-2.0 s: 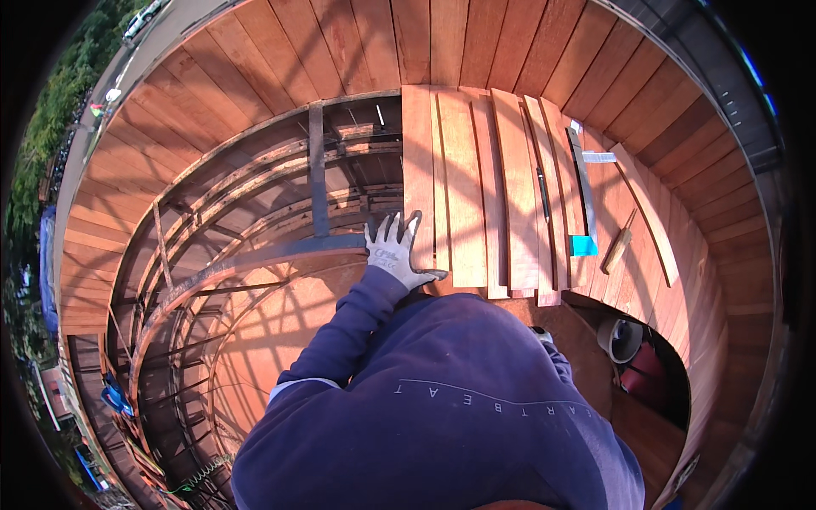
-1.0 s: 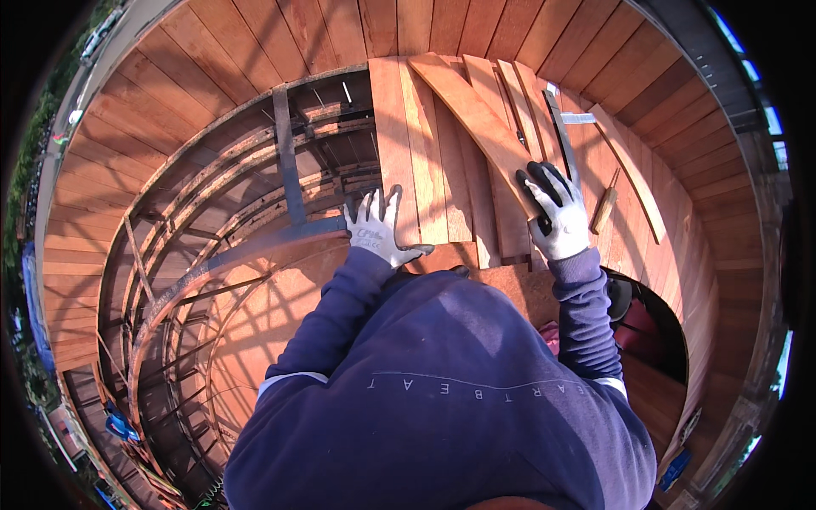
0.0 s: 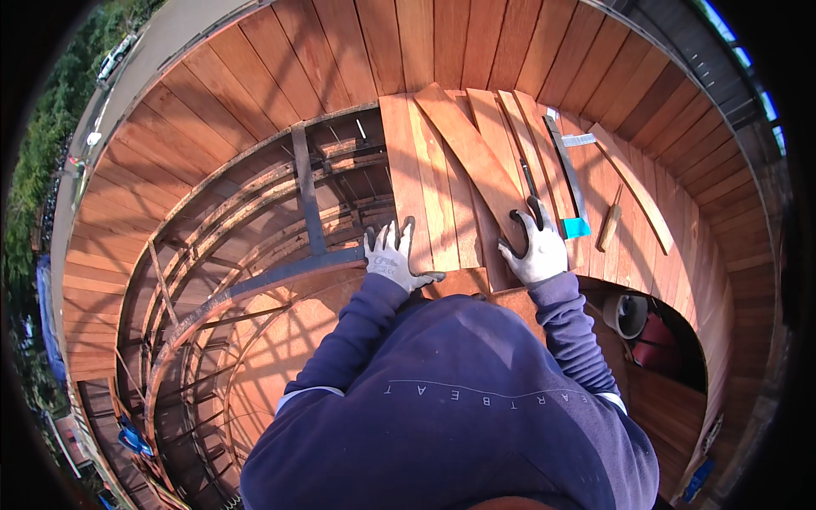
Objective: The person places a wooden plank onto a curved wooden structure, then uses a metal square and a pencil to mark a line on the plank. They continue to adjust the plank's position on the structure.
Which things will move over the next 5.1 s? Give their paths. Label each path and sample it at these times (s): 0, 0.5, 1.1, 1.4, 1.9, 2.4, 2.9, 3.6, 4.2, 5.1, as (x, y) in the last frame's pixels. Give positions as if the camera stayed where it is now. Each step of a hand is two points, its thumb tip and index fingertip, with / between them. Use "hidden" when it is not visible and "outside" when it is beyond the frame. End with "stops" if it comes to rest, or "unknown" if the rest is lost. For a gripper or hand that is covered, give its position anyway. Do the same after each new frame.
wooden plank: (477, 162) (474, 158) (477, 165) (476, 167) (477, 161) (562, 200) (581, 309) (558, 353) (560, 354) (426, 261)
left hand: (441, 280)/(407, 217) (429, 286)/(410, 220) (406, 276)/(415, 261) (408, 286)/(421, 269) (406, 273)/(411, 261) (422, 289)/(409, 221) (427, 271)/(405, 211) (426, 260)/(404, 202) (423, 261)/(403, 201) (429, 291)/(429, 280)
right hand: (503, 246)/(519, 205) (504, 242)/(525, 198) (509, 256)/(530, 211) (511, 264)/(532, 218) (508, 252)/(529, 206) (525, 306)/(570, 287) (521, 393)/(555, 389) (509, 411)/(539, 410) (510, 414)/(541, 413) (463, 383)/(484, 349)

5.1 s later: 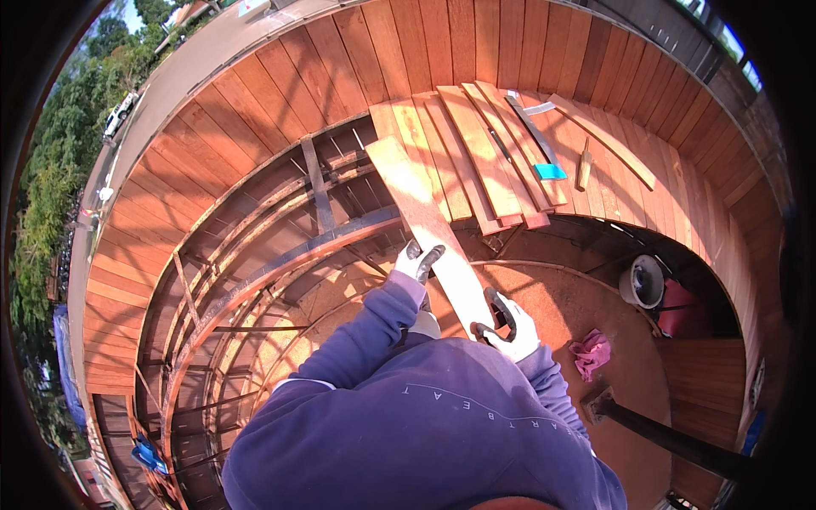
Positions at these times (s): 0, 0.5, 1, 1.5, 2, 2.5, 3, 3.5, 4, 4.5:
wooden plank: (431, 232) (376, 185) (390, 181) stops
left hand: (435, 250)/(434, 241) (369, 181)/(365, 174) (385, 181)/(380, 173) (384, 182)/(370, 166) (384, 190)/(366, 172) (391, 186)/(370, 173) (392, 190)/(388, 194) (390, 192)/(385, 197) (388, 193)/(382, 203) (388, 190)/(386, 197)
right hand: (478, 329)/(493, 292) (476, 294)/(480, 273) (473, 293)/(479, 276) (471, 274)/(469, 267) (436, 246)/(430, 263) (436, 251)/(429, 256) (433, 256)/(423, 257) (424, 249)/(413, 257) (425, 251)/(416, 257) (418, 255)/(412, 257)

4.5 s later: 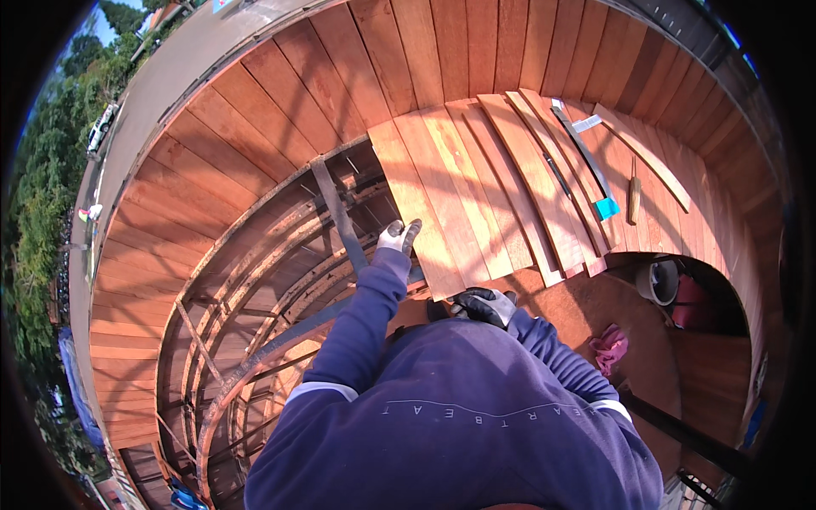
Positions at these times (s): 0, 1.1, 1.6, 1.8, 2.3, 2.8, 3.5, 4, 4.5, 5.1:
right hand: (465, 306)/(456, 306) (474, 307)/(466, 298) (474, 292)/(465, 292) (473, 292)/(464, 293) (476, 290)/(467, 287) (476, 284)/(465, 290) (478, 285)/(468, 288) stops

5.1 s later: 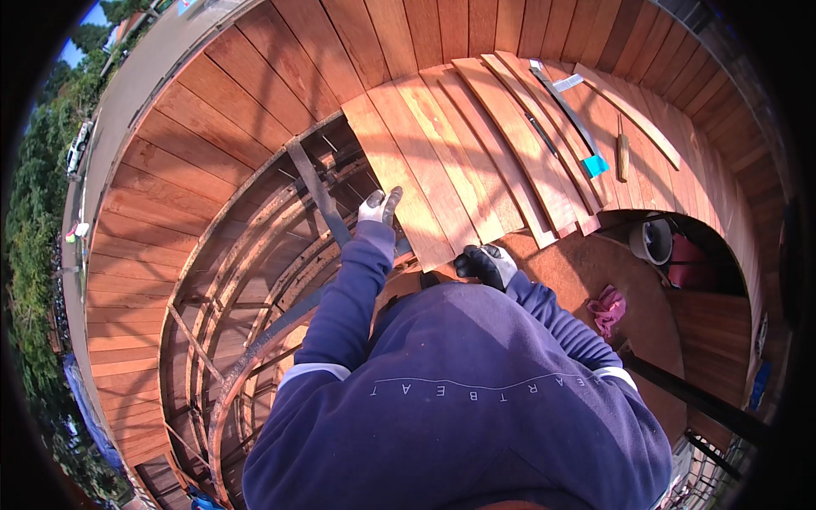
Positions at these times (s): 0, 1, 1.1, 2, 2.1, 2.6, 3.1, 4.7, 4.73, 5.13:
wooden plank: (396, 182) (396, 183) (399, 181) (389, 181) (391, 180) (429, 166) (443, 159) (444, 150) stops
left hand: (399, 190)/(391, 206) (399, 191)/(388, 205) (399, 185)/(389, 198) (387, 182)/(384, 190) (391, 185)/(389, 184) (426, 170)/(404, 159) (457, 223)/(446, 209) (525, 174)/(521, 150) (529, 171)/(525, 147) (517, 165)/(518, 144)
right hand: (472, 255)/(462, 253) (484, 269)/(476, 267) (494, 280)/(487, 277) (551, 278)/(541, 280) (567, 259)/(556, 258) (584, 144)/(580, 131) (540, 152)/(521, 121) (572, 214)/(569, 187) (572, 213)/(570, 187) (558, 200)/(553, 188)

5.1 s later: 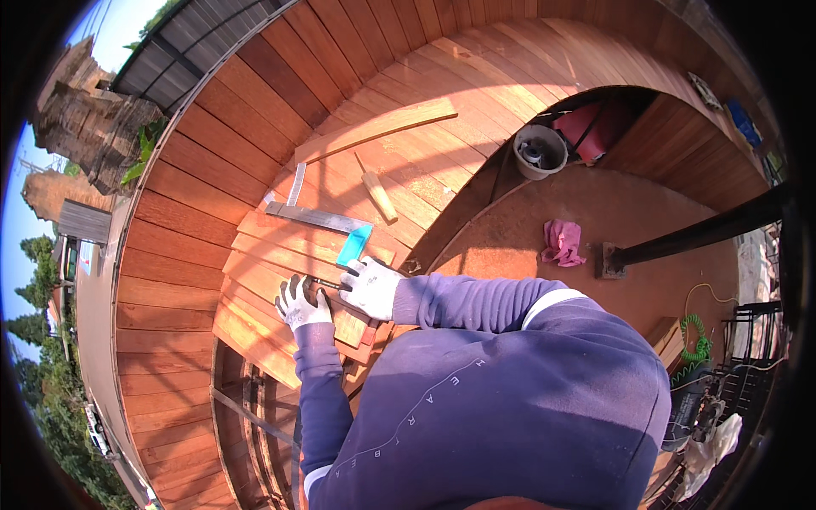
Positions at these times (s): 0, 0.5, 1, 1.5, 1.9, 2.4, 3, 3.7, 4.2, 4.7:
metal square with turquoise handle: (326, 219) (326, 219) (326, 219) (326, 219) (326, 219) (326, 219) (325, 213) (329, 202) (317, 206) (283, 423)
dark pencil: (326, 283) (339, 294) (344, 297) (355, 306) (354, 314) (365, 299) (362, 267) hidden hidden hidden
left hand: (323, 293)/(309, 278) (324, 294)/(322, 289) (337, 290)/(331, 271) (348, 289)/(343, 273) (352, 296)/(354, 287) (329, 306)/(318, 290) (328, 315)/(319, 300) (310, 404)/(301, 398) (327, 408)/(314, 401) (207, 438)/(209, 412)
right hand: (360, 300)/(351, 292) (380, 301)/(358, 285) (373, 301)/(356, 286) (367, 306)/(362, 286) (369, 312)/(361, 291) (373, 290)/(377, 283) (370, 265)/(364, 255) (382, 238)/(349, 228) (374, 256)/(340, 241) (357, 434)/(322, 431)

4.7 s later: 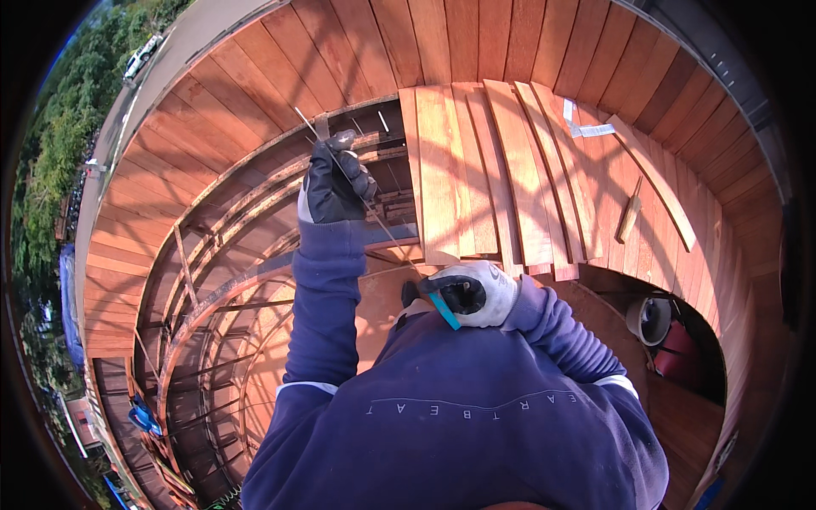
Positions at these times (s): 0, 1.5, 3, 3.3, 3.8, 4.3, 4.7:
metal square with turquoise handle: (383, 227) (431, 284) (425, 273) stops
dark pencil: hidden (473, 294) (491, 302) (510, 292) (500, 301) (495, 284) (496, 284)
left hand: (316, 147)/(350, 133) (414, 280)/(420, 277) (424, 275)/(420, 281) stops
right hand: (453, 320)/(429, 283) (456, 302)/(463, 277) (491, 308)/(488, 270) (491, 289)/(490, 273) (479, 283)/(481, 276) (476, 277)/(473, 270) (475, 277)/(475, 270)

